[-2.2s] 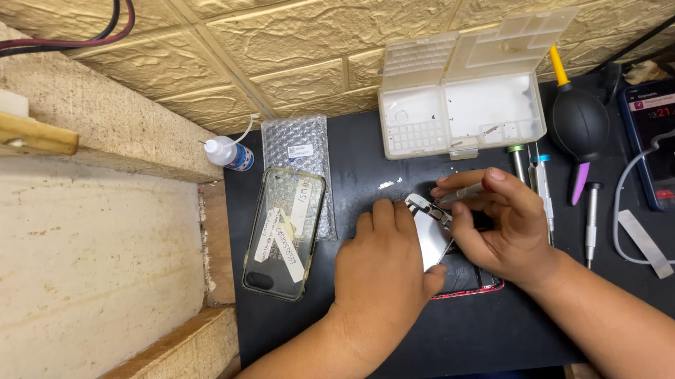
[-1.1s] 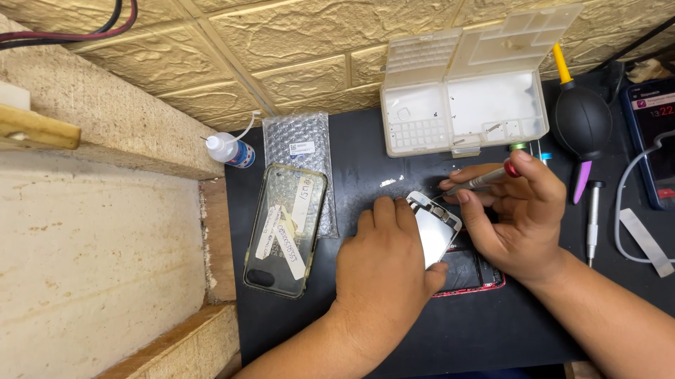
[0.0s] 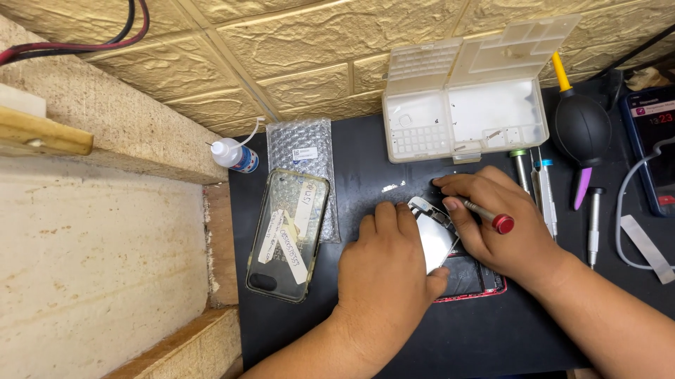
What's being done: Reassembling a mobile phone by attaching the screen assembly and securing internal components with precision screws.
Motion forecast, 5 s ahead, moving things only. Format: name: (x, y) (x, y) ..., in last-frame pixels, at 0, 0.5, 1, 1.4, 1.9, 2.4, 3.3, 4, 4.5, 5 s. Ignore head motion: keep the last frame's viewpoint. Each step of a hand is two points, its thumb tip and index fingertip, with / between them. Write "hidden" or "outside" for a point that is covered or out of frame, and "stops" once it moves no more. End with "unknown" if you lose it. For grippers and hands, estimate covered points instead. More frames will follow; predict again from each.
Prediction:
red-capped precision screwdriver: (480, 212) (495, 199) (528, 210) (503, 206) (498, 195) (492, 199) (489, 200) (483, 204) stops
right hand: (449, 199)/(443, 191) (465, 193)/(451, 183) (495, 200)/(498, 194) (466, 209)/(525, 159) (468, 207)/(529, 174) (461, 212)/(518, 181) (464, 210)/(514, 180) (476, 217)/(514, 187) (462, 216)/(512, 194) (467, 222)/(518, 193)

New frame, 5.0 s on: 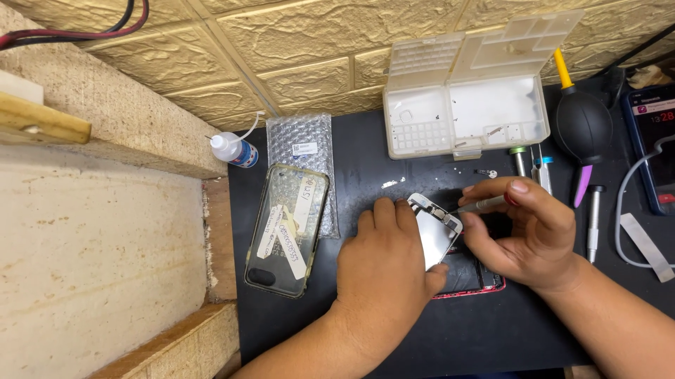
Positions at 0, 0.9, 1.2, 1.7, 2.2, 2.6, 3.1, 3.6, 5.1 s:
red-capped precision screwdriver: (483, 204) (495, 193) (507, 181) (497, 173) (493, 180) (491, 196) (485, 205) (504, 193) (539, 193)
right hand: (466, 219)/(518, 190) (481, 209)/(532, 169) (486, 194)/(551, 163) (487, 184)/(537, 167) (477, 193)/(533, 148) (473, 193)/(469, 193) (461, 201)/(450, 181) (477, 195)/(467, 189) (544, 227)/(553, 196)

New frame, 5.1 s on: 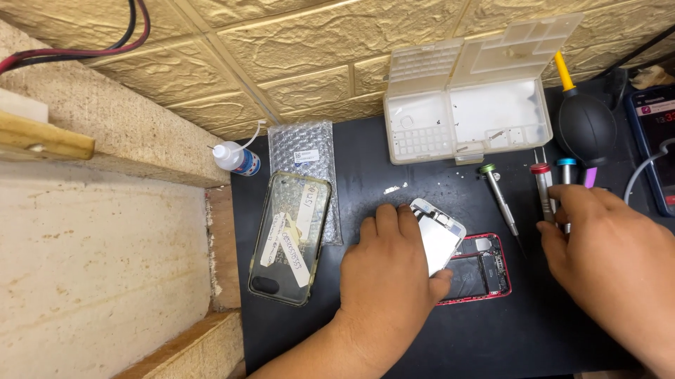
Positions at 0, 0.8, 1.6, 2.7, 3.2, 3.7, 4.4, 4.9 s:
white phone screen assembly: (435, 243) (435, 243) (455, 251) (453, 270) (449, 270) (446, 268) (459, 249) (465, 242)
red-capped precision screwdriver: (544, 196) (556, 192) (563, 215) stops
small silver metal bracket: (443, 219) (443, 219) (464, 197) (459, 208) (458, 209) (433, 256) (447, 234) (445, 232)
small black earpiece speaker: hidden hidden hidden hidden (456, 211) (421, 183) (410, 207) hidden
black front camera flex cable: hidden hidden (443, 197) hidden hidden (431, 209) (453, 191) (455, 183)
left hand: (447, 277)/(402, 221) (446, 278)/(401, 219) (486, 265)/(426, 177) (445, 214)/(449, 202) (449, 217)/(450, 213) (414, 191)/(412, 189) (408, 217)/(411, 196) (459, 228)/(449, 224)
right hand: (550, 230)/(558, 198) (562, 221)/(572, 189) (471, 231)/(451, 227) (465, 234)/(450, 240) (464, 234)/(451, 241) (465, 235)/(442, 228) (489, 223)/(469, 202) (487, 219)/(465, 199)

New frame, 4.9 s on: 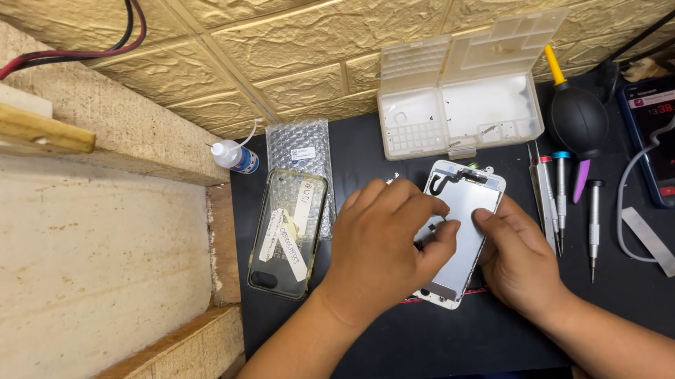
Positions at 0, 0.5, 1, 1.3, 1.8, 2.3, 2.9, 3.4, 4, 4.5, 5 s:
white phone screen assembly: (460, 236) (467, 238) (489, 225) (475, 229) (462, 228) (464, 209) (462, 211) (458, 217) (458, 219) (464, 228) (461, 219)
small silver metal bracket: (437, 223) (388, 183) (398, 184) (404, 185) (415, 187) (415, 187) (415, 187) (415, 187) (415, 187) (415, 187) hidden
black front camera flex cable: (449, 178) (463, 180) (486, 168) (464, 174) (473, 178) (481, 183) (484, 200) (482, 206) (480, 212) (483, 225) (476, 219)
left hand: (450, 219)/(440, 215) (411, 180)/(405, 178) (413, 192)/(421, 191) (414, 178)/(421, 164) (457, 199)/(447, 170) (463, 204)/(463, 170) (469, 208)/(476, 189) (467, 211)/(467, 203) (466, 216)/(463, 214) (466, 224)/(465, 221) (455, 215)/(455, 210)
right hand: (481, 212)/(460, 193) (500, 215)/(482, 195) (523, 201)/(501, 191) (503, 201)/(479, 192) (481, 218)/(461, 206) (475, 227)/(459, 197) (465, 242)/(457, 227) (461, 247)/(458, 252) (460, 250)/(449, 239) (460, 255)/(451, 254) (577, 173)/(575, 183)

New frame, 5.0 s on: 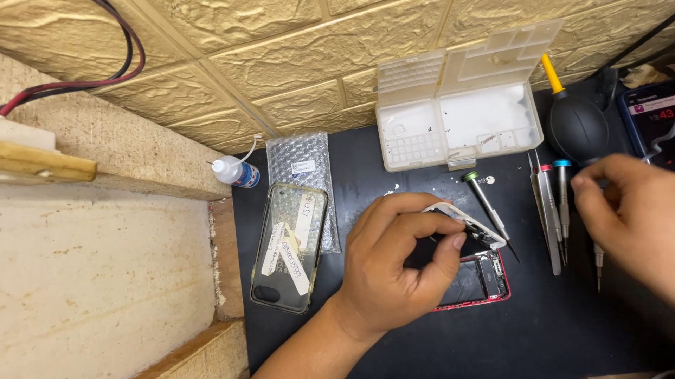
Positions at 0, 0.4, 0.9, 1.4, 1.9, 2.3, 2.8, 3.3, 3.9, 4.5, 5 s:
white phone screen assembly: (460, 234) (460, 236) (454, 247) (430, 266) (430, 267) (430, 267) (429, 266) (430, 266) (436, 263) stops
red-capped precision screwdriver: (554, 212) (554, 212) (547, 195) hidden hidden hidden hidden hidden (530, 217) (556, 196) (546, 205)
black front camera flex cable: (475, 234) (473, 234) (474, 235) (445, 229) (445, 227) (443, 225) (444, 222) (444, 224) (451, 225) stops
left hand: (454, 230)/(453, 224) (453, 230)/(456, 227) (453, 236)/(453, 226) (433, 227)/(434, 229) (434, 226)/(435, 225) (430, 223)/(434, 223) (432, 220)/(433, 219) (433, 222)/(434, 222) (444, 226)/(443, 223) stops
right hand: (578, 180)/(576, 190) (559, 197)/(563, 202) (544, 202)/(563, 207) (545, 213)/(574, 203) (499, 213)/(557, 179) (492, 226)/(548, 213) (496, 218)/(551, 222) (500, 220)/(553, 202) (534, 198)/(607, 167) (556, 211)/(585, 219) (549, 210)/(561, 175)

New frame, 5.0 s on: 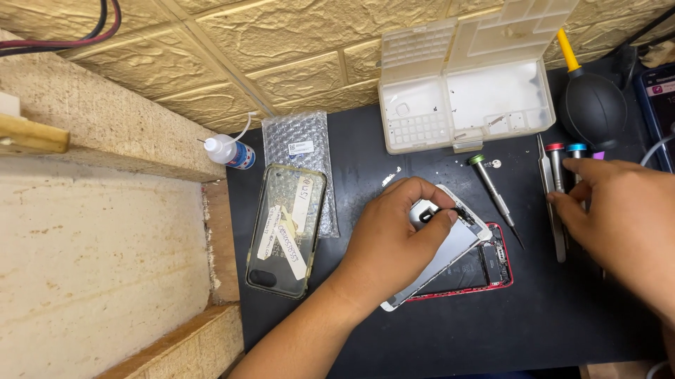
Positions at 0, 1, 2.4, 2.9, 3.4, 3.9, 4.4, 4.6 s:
white phone screen assembly: (440, 251) (456, 228) (458, 228) (448, 250) (448, 248) (445, 247) (464, 190) (467, 178)
black front camera flex cable: (458, 213) (465, 206) (468, 210) (401, 163) (369, 171) (371, 163) hidden hidden
left hand: (449, 212)/(448, 212) (454, 209)/(452, 201) (456, 214)/(451, 202) (391, 169)/(391, 169) (365, 178)/(365, 172) (377, 197)/(370, 184) (425, 185)/(396, 154) (429, 191)/(406, 160)
right hand: (555, 196)/(569, 159) (466, 234)/(460, 206) (469, 233)/(461, 206) (495, 224)/(482, 215) (493, 223)/(477, 217) (491, 223)/(474, 215) (518, 218)/(528, 195) (515, 204)/(525, 184)

